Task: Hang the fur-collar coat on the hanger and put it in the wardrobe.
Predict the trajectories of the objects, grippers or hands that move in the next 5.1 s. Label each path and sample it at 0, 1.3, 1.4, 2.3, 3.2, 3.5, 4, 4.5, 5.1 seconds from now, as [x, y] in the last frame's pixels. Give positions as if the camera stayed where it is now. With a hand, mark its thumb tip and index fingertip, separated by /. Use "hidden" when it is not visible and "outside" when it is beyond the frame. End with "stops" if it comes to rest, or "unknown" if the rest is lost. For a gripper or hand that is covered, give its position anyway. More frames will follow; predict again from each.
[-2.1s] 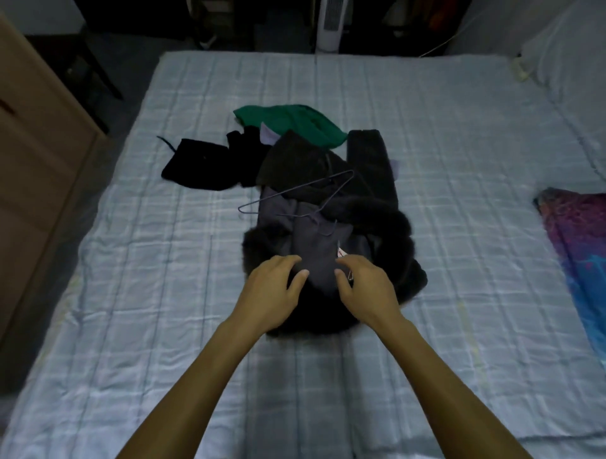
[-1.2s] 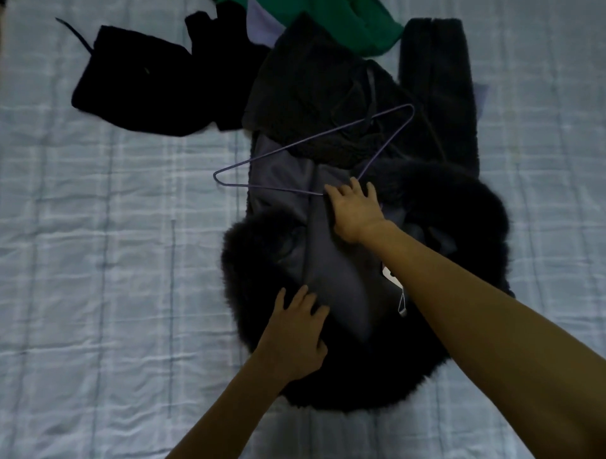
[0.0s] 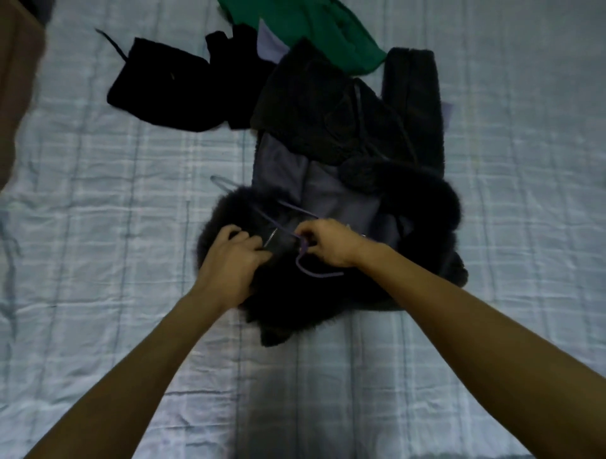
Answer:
dark fur-collar coat: [336, 194] [293, 150] [336, 147] [504, 190] [393, 257] [319, 287] [293, 316] [298, 311] [337, 333]
purple clothes hanger: [295, 220] hidden hidden hidden outside hidden hidden hidden hidden

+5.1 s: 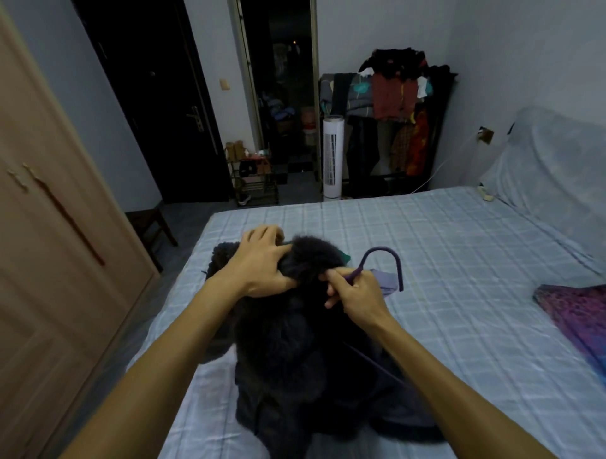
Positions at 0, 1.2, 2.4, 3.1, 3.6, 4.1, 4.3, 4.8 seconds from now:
dark fur-collar coat: [303, 355] [291, 347] [292, 299] [290, 275] [277, 288] [185, 299] [127, 329] outside
purple clothes hanger: [360, 289] [358, 263] [292, 160] [289, 102] [248, 93] [158, 110] [83, 115] outside
left hand: [302, 277]/[290, 262] [292, 251]/[272, 253] [245, 203]/[234, 209] [251, 208]/[224, 176] [195, 163]/[193, 159] [74, 175]/[72, 197] outside unknown
right hand: [330, 270]/[325, 290] [346, 332]/[367, 322] [324, 231]/[310, 209] [385, 138]/[388, 151] [372, 138]/[370, 150] [270, 167]/[279, 167] [226, 166]/[204, 132] outside

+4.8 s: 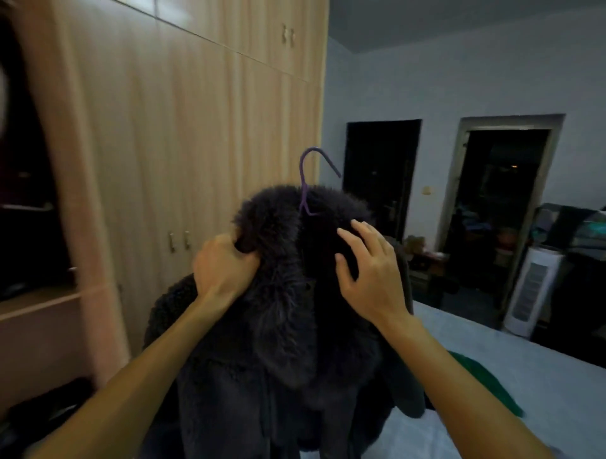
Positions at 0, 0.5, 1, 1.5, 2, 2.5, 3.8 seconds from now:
dark fur-collar coat: [289, 345] [39, 422] outside outside outside outside outside
purple clothes hanger: [306, 203] [61, 210] outside outside outside outside outside
left hand: [260, 243]/[252, 244] outside outside outside outside outside outside
right hand: [340, 255]/[342, 231] [112, 279]/[116, 248] outside outside outside outside outside

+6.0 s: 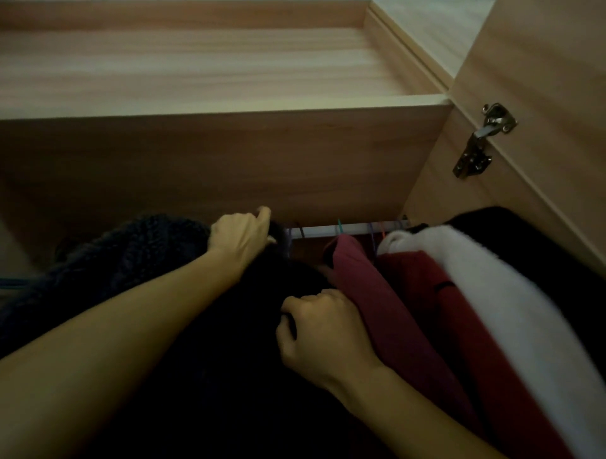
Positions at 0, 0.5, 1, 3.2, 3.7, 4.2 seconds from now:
dark fur-collar coat: hidden hidden [223, 368] hidden [273, 374] [273, 374]
purple clothes hanger: hidden hidden [283, 226] hidden [310, 233] [310, 233]
right hand: [282, 319]/[288, 327] [281, 328]/[288, 333] [272, 310]/[267, 287] unknown

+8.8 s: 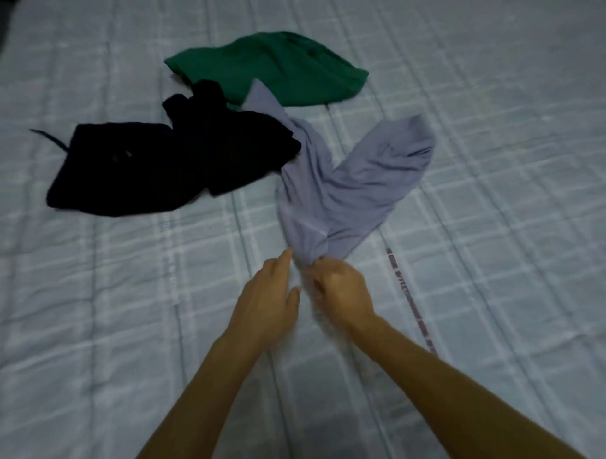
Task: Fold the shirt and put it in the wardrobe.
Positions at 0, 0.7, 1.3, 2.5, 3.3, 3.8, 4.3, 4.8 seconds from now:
lavender shirt: [341, 194] [359, 351] hidden hidden hidden hidden hidden hidden
left hand: [298, 281]/[289, 241] outside unknown
right hand: [320, 281]/[315, 287] outside/[380, 453] unknown

